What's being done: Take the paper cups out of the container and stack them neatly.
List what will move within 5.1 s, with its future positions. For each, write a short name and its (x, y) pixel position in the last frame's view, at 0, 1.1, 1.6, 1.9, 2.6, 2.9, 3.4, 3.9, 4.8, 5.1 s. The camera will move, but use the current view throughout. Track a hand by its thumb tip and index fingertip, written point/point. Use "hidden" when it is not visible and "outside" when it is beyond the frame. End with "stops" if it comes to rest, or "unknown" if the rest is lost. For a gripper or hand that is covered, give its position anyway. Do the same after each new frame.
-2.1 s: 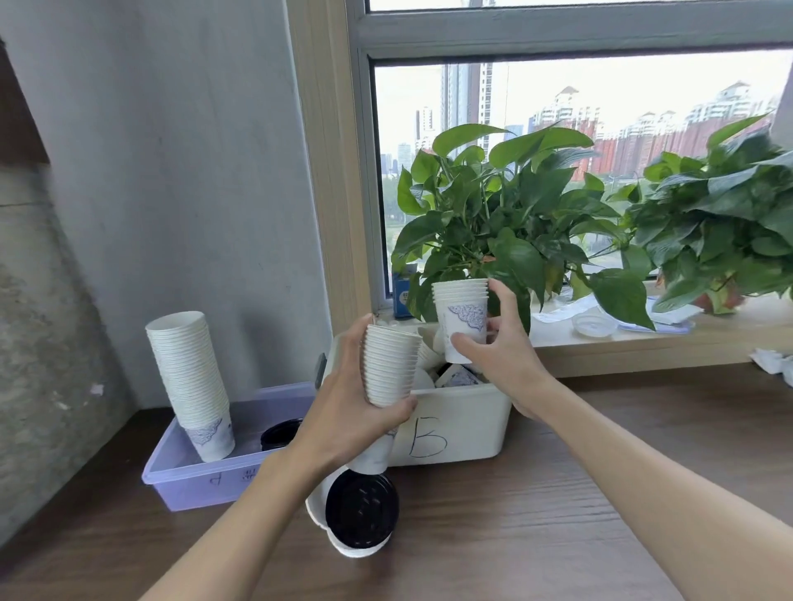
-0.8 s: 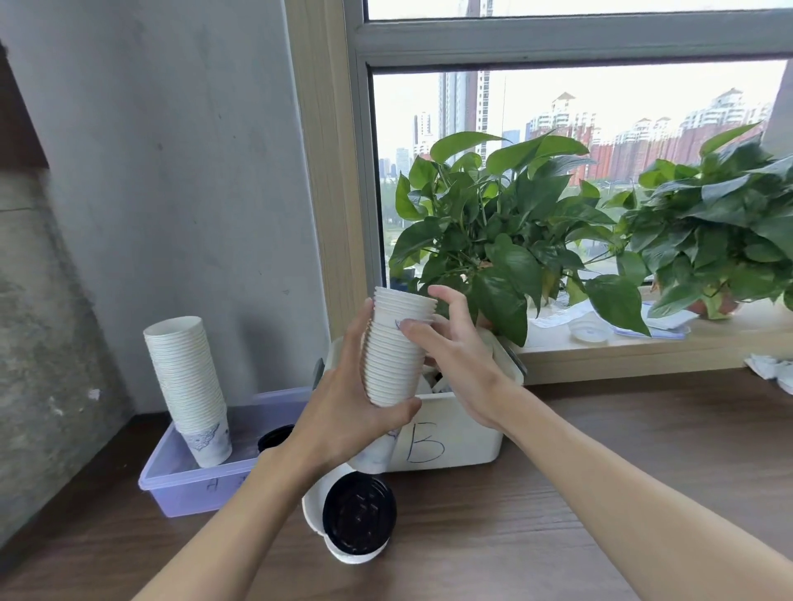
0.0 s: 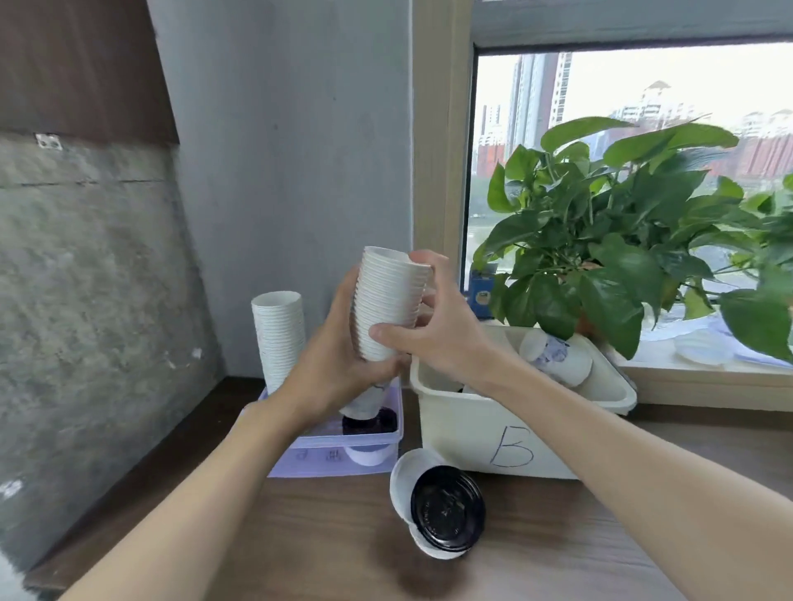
tall stack of paper cups: (382, 328) (274, 376) (267, 401) stops
short stack of paper cups: (555, 357) (555, 357) (555, 357) (555, 357) (555, 357) (549, 350) (542, 353) (532, 348) (461, 335) (462, 337)
left hand: (405, 360)/(375, 269) (293, 404)/(260, 340) (280, 415)/(244, 354) (277, 413)/(235, 351) (445, 355)/(430, 318) (513, 366)/(497, 339) (513, 371)/(496, 345) (506, 368)/(497, 336) (477, 357)/(454, 328) (476, 357)/(456, 330)
right hand: (371, 334)/(405, 261) (271, 388)/(278, 321) (265, 399)/(274, 346) (262, 399)/(272, 346) (450, 347)/(450, 321) (540, 363)/(549, 333) (535, 359)/(538, 330) (541, 369)/(531, 326) (492, 351)/(506, 324) (512, 347)/(509, 323)

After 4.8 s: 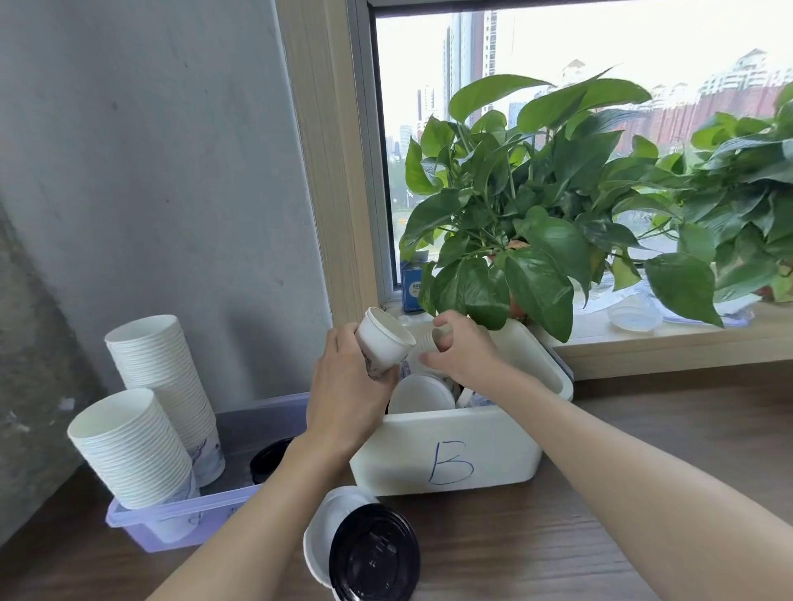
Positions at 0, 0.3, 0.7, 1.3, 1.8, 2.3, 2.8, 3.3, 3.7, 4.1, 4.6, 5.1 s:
short stack of paper cups: (383, 340) (384, 341) (380, 347) (388, 343) (398, 347) (407, 345) (406, 343) (407, 345) (415, 353) (415, 351) (418, 343) (410, 342)
short stack of paper cups: (423, 346) (423, 344) (432, 302) (409, 321) hidden hidden hidden hidden hidden hidden hidden hidden
blue-patterned paper cup: (475, 398) (475, 398) (475, 398) (475, 398) (475, 398) (475, 398) (475, 395) (479, 340) (475, 338) (454, 331) (446, 314) hidden
left hand: (398, 365)/(369, 334) (398, 365)/(372, 336) (383, 375)/(367, 320) (390, 370)/(378, 316) (409, 375)/(395, 294) (416, 374)/(395, 298) (415, 374)/(394, 301) (413, 374)/(396, 301) (414, 383)/(415, 308) (415, 383)/(413, 310) (421, 382)/(415, 306) (419, 377)/(411, 299)
right hand: (419, 353)/(432, 319) (440, 345)/(436, 318) (465, 303)/(462, 278) (440, 308)/(425, 299) (415, 314)/(396, 316) (463, 402)/(458, 355) (470, 409)/(463, 379) (469, 365)/(462, 316) (462, 353)/(458, 319) (477, 326)/(443, 282) (429, 327)/(446, 262) (426, 319)/(432, 290)

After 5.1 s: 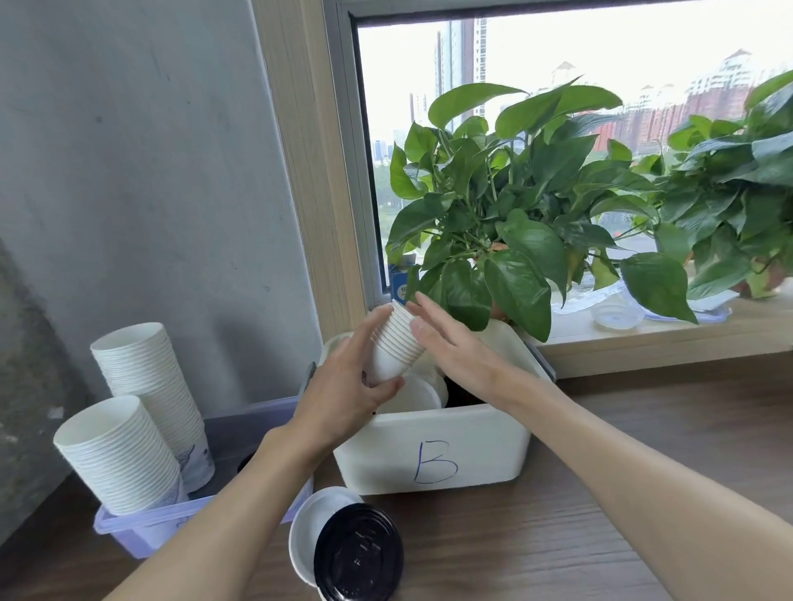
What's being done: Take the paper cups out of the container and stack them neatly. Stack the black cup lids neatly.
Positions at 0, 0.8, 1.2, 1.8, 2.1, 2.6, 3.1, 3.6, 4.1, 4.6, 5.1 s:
short stack of paper cups: (393, 344) (373, 334) (354, 321) (224, 319) (214, 357) (219, 404) (224, 424) (222, 417) stops
black cup lid: (253, 466) (253, 466) (253, 466) (253, 466) (253, 466) (253, 466) (253, 466) (253, 466) (253, 463) (244, 448) (204, 438)
left hand: (402, 378)/(392, 302) (386, 362)/(355, 285) (380, 348)/(329, 290) (249, 352)/(208, 292) (205, 425)/(190, 377) (206, 498)/(207, 509) (204, 493)/(212, 497) (227, 474)/(226, 484) (221, 492)/(222, 495) (206, 474)/(214, 464) (205, 428)/(199, 414)
right hand: (407, 321)/(414, 293) (450, 354)/(440, 357) (416, 313)/(416, 296) (203, 338)/(227, 283) (192, 365)/(225, 323) (195, 423)/(223, 382) (217, 442)/(232, 411) (224, 455)/(249, 396) (230, 494)/(269, 430) (233, 471)/(254, 424) (191, 472)/(219, 399)

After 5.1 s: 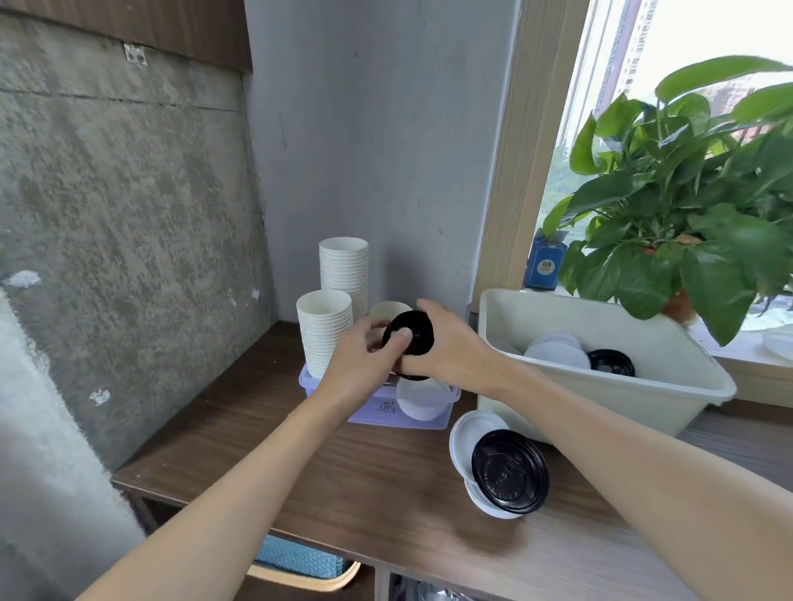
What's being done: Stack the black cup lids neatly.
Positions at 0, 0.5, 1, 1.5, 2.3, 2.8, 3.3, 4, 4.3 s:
black cup lid: (409, 337) (374, 381) (367, 385) (372, 384) (464, 416) (475, 425) (450, 418) (493, 412) (507, 405)
white cup lid: (424, 397) (424, 397) (420, 395) (416, 372) (672, 553) outside stops
black cup lid: (509, 471) (509, 471) (509, 471) (509, 471) (509, 471) (509, 471) (544, 437) (518, 416) (519, 408)
left hand: (404, 331)/(392, 319) (365, 375)/(372, 367) (359, 378)/(365, 367) (364, 377)/(368, 366) (457, 407)/(455, 390) (469, 416)/(469, 402) (442, 409)/(443, 378) (497, 389)/(498, 389) (491, 388)/(500, 376)
right hand: (392, 361)/(409, 312) (414, 369)/(421, 373) (426, 382)/(413, 373) (437, 343)/(430, 344) (596, 458)/(591, 457) (532, 446)/(538, 438) (564, 413)/(565, 414) (534, 386)/(533, 391) (526, 369)/(518, 393)

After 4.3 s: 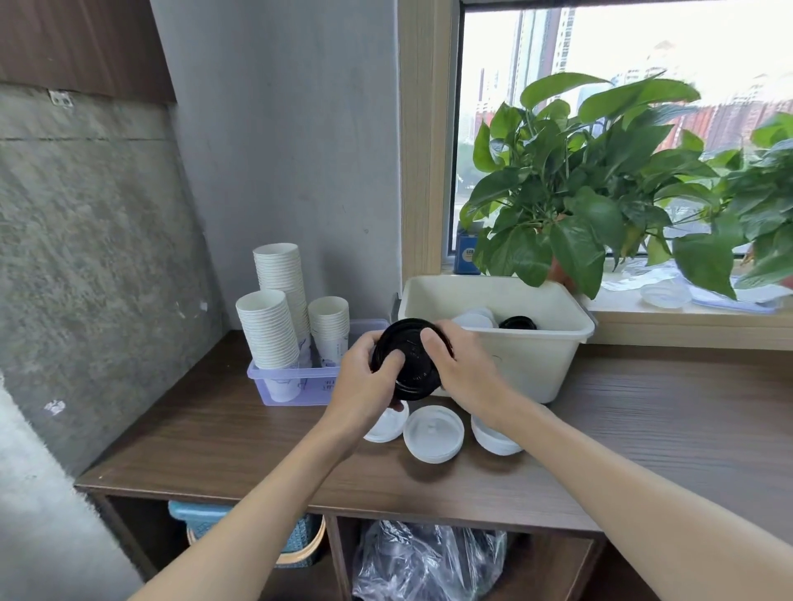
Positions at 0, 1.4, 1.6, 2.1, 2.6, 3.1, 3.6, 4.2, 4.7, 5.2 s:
black cup lid: (410, 359) (421, 366) (419, 367) (424, 371) (428, 373) (427, 375) (427, 369) (439, 362) (443, 342) (485, 269)
black cup lid: (415, 358) (422, 366) (421, 367) (424, 371) (429, 373) (429, 375) (428, 369) (439, 362) (444, 341) (486, 266)
left hand: (398, 347)/(404, 337) (412, 319)/(416, 363) (401, 316)/(406, 366) (417, 323)/(420, 360) (412, 329)/(414, 373) (421, 328)/(412, 376) (408, 338)/(414, 356) (429, 338)/(435, 342) (438, 324)/(442, 322) (489, 261)/(488, 271)
right hand: (423, 329)/(420, 350) (428, 317)/(417, 338) (423, 316)/(419, 345) (429, 322)/(427, 353) (433, 316)/(425, 351) (437, 319)/(433, 359) (432, 332)/(422, 336) (454, 318)/(445, 336) (464, 310)/(446, 308) (502, 236)/(494, 255)

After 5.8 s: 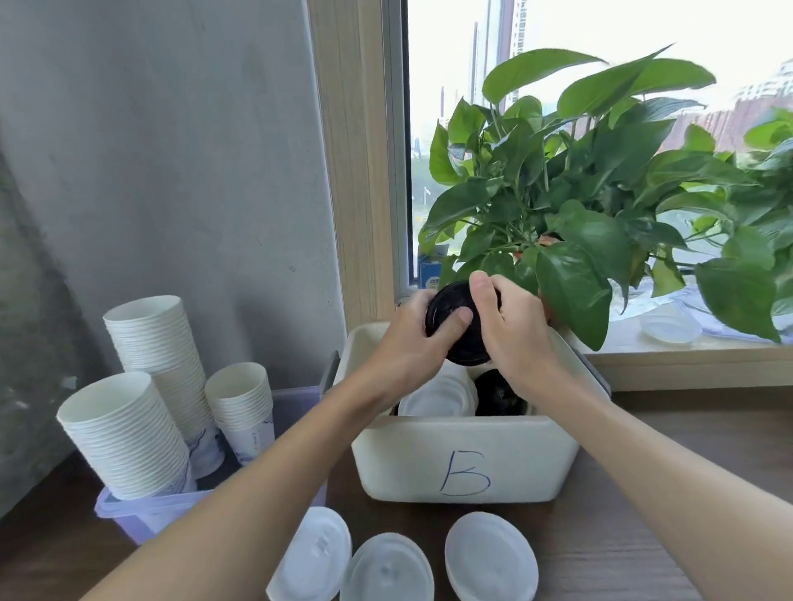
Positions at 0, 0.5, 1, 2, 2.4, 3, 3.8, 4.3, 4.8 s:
black cup lid: (462, 322) (455, 334) (455, 333) (441, 318) (443, 316) (424, 309) (420, 314) (422, 317) (430, 309)
black cup lid: (462, 322) (455, 334) (455, 333) (441, 318) (443, 316) (424, 309) (420, 314) (422, 317) (430, 309)
black cup lid: (498, 394) (498, 394) (498, 394) (498, 394) (498, 394) (498, 394) (488, 391) (502, 381) (487, 317)
left hand: (466, 313)/(465, 311) (460, 334)/(453, 324) (461, 318)/(451, 325) (442, 295)/(438, 309) (443, 295)/(435, 302) (427, 290)/(435, 305) (435, 304)/(431, 309) (434, 306)/(428, 309) (436, 305)/(443, 305)
right hand: (476, 272)/(475, 309) (472, 285)/(470, 323) (467, 278)/(471, 326) (449, 297)/(442, 310) (448, 295)/(443, 308) (478, 364)/(486, 339) (482, 381)/(479, 353) (487, 363)/(486, 343) (489, 296)/(488, 284)

